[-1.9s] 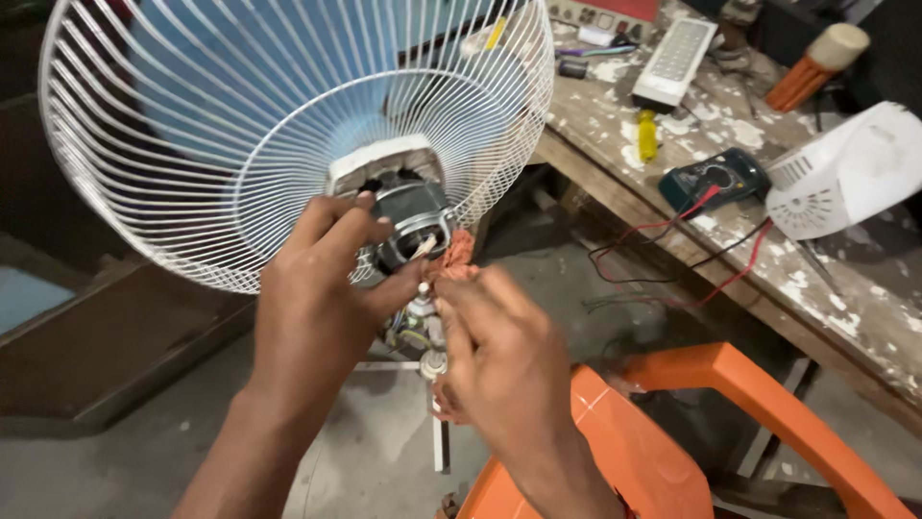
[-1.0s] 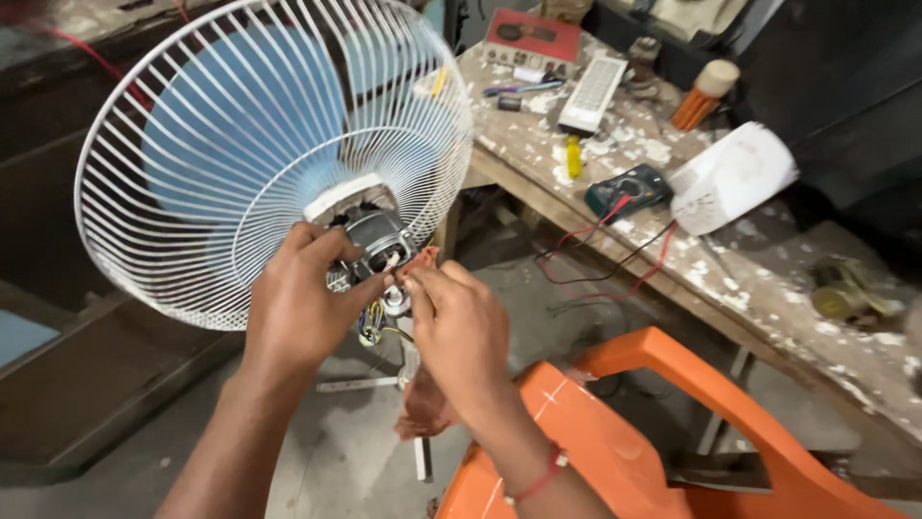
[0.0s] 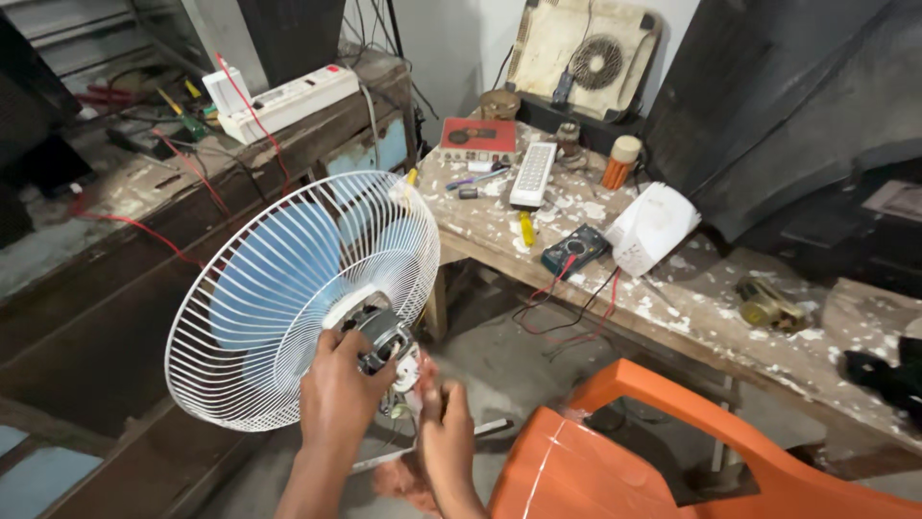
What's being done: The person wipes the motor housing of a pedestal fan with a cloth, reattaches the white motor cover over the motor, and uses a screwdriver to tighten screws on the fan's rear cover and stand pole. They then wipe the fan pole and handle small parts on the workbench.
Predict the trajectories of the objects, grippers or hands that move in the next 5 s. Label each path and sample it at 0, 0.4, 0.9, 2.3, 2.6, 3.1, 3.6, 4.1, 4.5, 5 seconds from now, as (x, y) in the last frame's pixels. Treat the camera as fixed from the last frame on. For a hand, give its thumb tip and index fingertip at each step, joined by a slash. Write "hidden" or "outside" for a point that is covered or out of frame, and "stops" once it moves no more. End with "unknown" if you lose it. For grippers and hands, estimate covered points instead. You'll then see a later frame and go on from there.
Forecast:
orange cloth: (408, 473) (462, 457) (477, 449) (454, 470) (454, 451) (478, 422) (455, 420) (451, 434) (449, 407) (447, 420)
white pedestal fan with blue blades: (334, 306) (338, 319) (288, 328) (288, 328) (288, 328) (333, 321) (321, 320) (323, 319) (319, 316) (321, 309)
left hand: (391, 365)/(364, 351) (402, 360)/(380, 342) (472, 267)/(466, 250) (402, 296)/(421, 296) (405, 303)/(399, 289) (416, 363)/(395, 365) (420, 344)/(375, 356) (425, 366)/(400, 336) (416, 377)/(391, 343) (410, 362)/(390, 332)
right hand: (431, 383)/(433, 399) (477, 368)/(469, 383) (488, 297)/(478, 267) (460, 402)/(452, 302) (498, 325)/(504, 288) (485, 360)/(476, 361) (442, 354)/(438, 351) (445, 351)/(437, 342) (435, 348)/(429, 338) (424, 345)/(421, 330)

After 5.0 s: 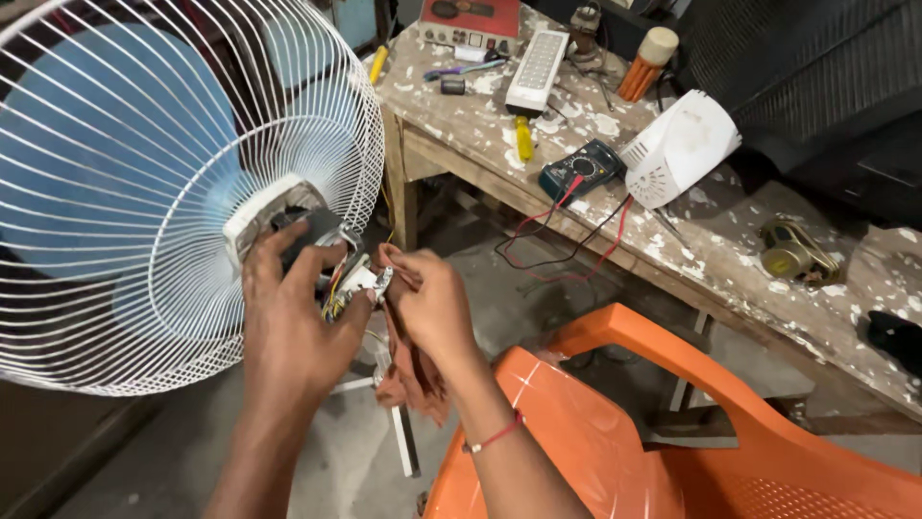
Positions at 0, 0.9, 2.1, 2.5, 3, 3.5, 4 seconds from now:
orange cloth: (409, 368) (389, 377) (358, 352) (364, 354) (360, 376) (352, 265) (384, 352)
white pedestal fan with blue blades: (230, 216) (251, 208) (248, 207) (246, 209) (250, 202) (249, 203) (248, 221)
left hand: (363, 298)/(336, 256) (314, 326)/(312, 295) (329, 323)/(310, 297) (328, 326)/(307, 298) (316, 323)/(301, 295) (328, 323)/(316, 303) (343, 329)/(328, 300)
right hand: (384, 275)/(381, 256) (381, 325)/(379, 313) (362, 245)/(356, 267) (342, 232)/(346, 246) (312, 256)/(326, 258) (313, 252)/(343, 263) (310, 257)/(319, 250)

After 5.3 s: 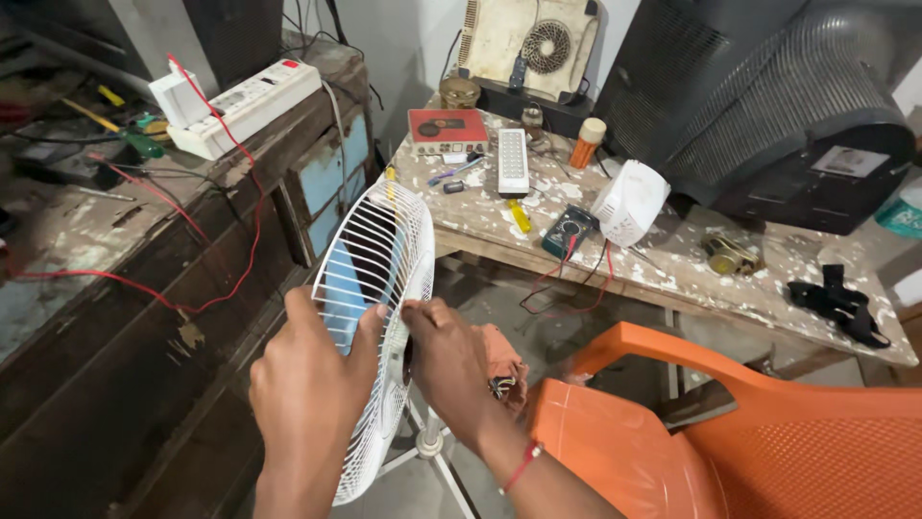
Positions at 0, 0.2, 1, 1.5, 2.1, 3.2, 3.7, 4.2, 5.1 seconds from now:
orange cloth: (498, 358) (498, 360) (499, 339) (500, 340) (489, 331) (515, 386) (470, 410) (368, 468) (384, 505)
white pedestal fan with blue blades: (386, 339) (384, 338) (388, 331) (383, 331) (382, 332) (391, 316) (376, 302) (389, 296) (380, 315)
left hand: (379, 311)/(316, 311) (372, 316)/(309, 309) (382, 292)/(327, 295) (377, 291)/(321, 289) (375, 294)/(320, 296) (376, 270)/(315, 274) (352, 259)/(295, 257) (374, 256)/(314, 259) (352, 288)/(292, 287)
right hand: (418, 334)/(402, 314) (426, 344)/(398, 328) (423, 325)/(426, 299) (421, 326)/(410, 308) (409, 322)/(402, 310) (435, 300)/(430, 292) (388, 391)/(383, 358) (388, 362)/(396, 315) (370, 397)/(368, 362)

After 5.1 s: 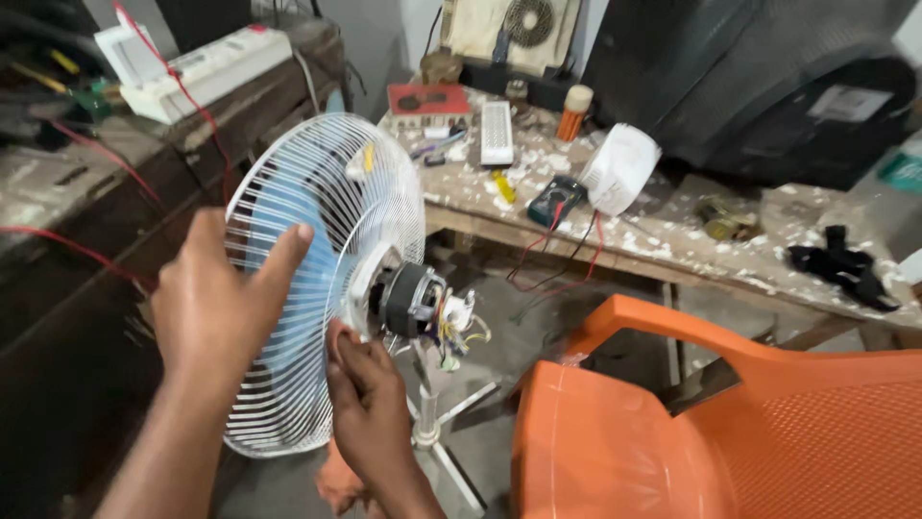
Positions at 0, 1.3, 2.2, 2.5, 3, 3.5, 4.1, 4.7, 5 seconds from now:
orange cloth: (341, 473) (313, 369) (543, 271) (558, 146) (544, 161) stops
white pedestal fan with blue blades: (353, 285) (358, 230) stops
white plastic motor cover: (619, 169) (619, 169) (619, 169) (619, 169) (620, 165) (618, 130) (582, 78) (576, 30) (444, 68)
left hand: (305, 234)/(241, 237) (230, 309)/(212, 288) (559, 207)/(529, 217) (568, 121)/(536, 128) (552, 181)/(538, 190) (571, 162)/(548, 167) (495, 75)/(505, 85) (453, 23)/(470, 22) (320, 3)/(355, 57)
right hand: (333, 363)/(333, 326) (401, 353)/(316, 363) (582, 265)/(559, 269) (579, 280)/(568, 292) (584, 199)/(636, 207) (597, 191)/(638, 168) (579, 138)/(616, 124) (512, 184)/(669, 134) (433, 239)/(566, 80)

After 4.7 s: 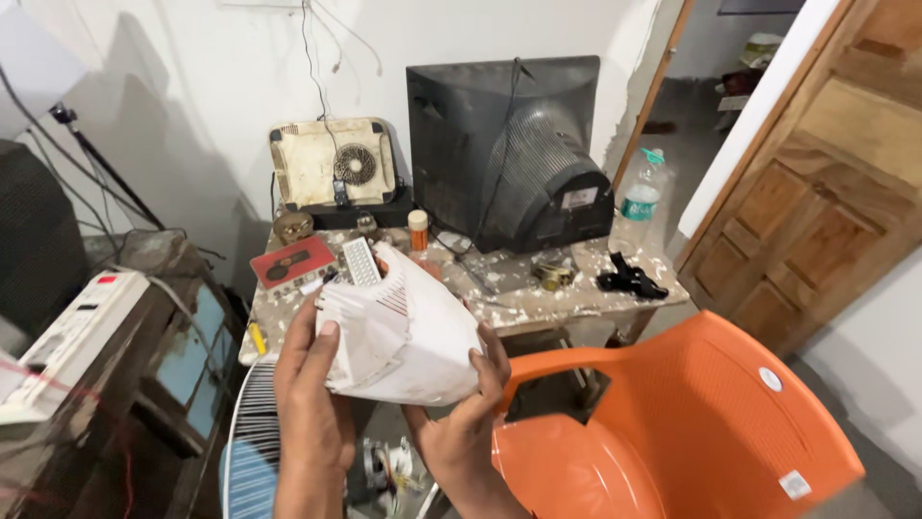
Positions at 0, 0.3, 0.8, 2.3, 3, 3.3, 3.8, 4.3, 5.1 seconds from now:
white pedestal fan with blue blades: (262, 447) (262, 447) (262, 447) (262, 447) (271, 497) (270, 497) (279, 504) (282, 509) (289, 514)
white plastic motor cover: (401, 332) (338, 407) (390, 446) (500, 479) (479, 471) (466, 462) (443, 440) (415, 421) (404, 432)
left hand: (321, 322)/(326, 290) (237, 378)/(253, 352) (308, 398)/(361, 385) (404, 511)/(415, 507) (400, 497)/(401, 489) (394, 491)/(383, 500) (386, 482)/(384, 475) (373, 477)/(367, 487) (385, 486)/(360, 477)
right hand: (397, 385)/(473, 348) (363, 470)/(406, 361) (404, 514)/(465, 367) (521, 518)/(535, 452) (500, 515)/(507, 436) (484, 504)/(493, 426) (466, 477)/(465, 400) (447, 445)/(419, 376) (441, 450)/(404, 381)

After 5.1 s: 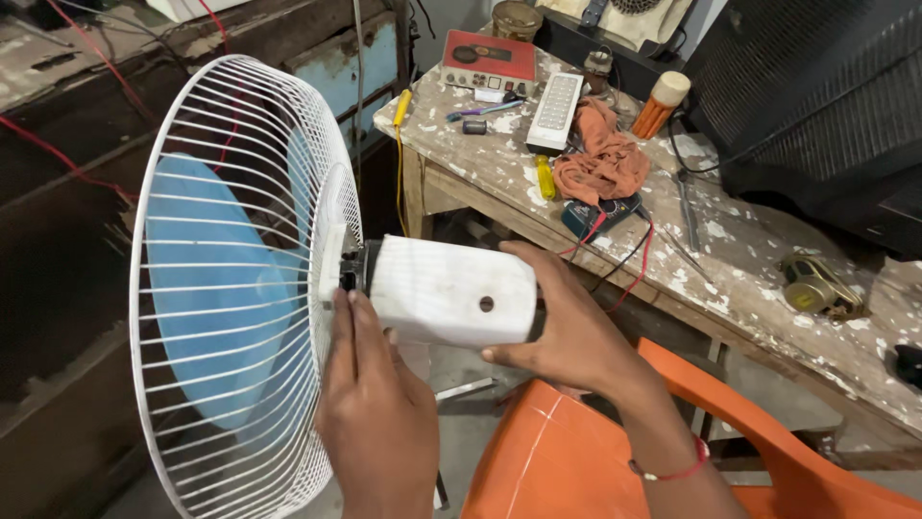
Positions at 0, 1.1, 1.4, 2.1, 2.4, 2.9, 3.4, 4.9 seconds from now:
white pedestal fan with blue blades: (295, 281) (314, 260) (320, 251) (346, 223) (346, 215) (340, 217) (330, 232) (317, 212)
white plastic motor cover: (452, 293) (393, 299) (391, 300) (407, 299) (405, 294) (380, 294) (375, 306) (361, 292)
left hand: (387, 336)/(367, 300) (278, 281)/(191, 182) (268, 270)/(205, 153) (285, 261)/(246, 144) (290, 250)/(256, 135) (269, 244)/(236, 143) (361, 280)/(365, 305) (393, 300)/(299, 240)
right hand: (487, 359)/(506, 245) (400, 369)/(395, 263) (400, 360)/(409, 250) (397, 350)/(446, 266) (393, 342)/(441, 249) (350, 327)/(422, 244) (359, 332)/(402, 257) (368, 189)/(416, 69)

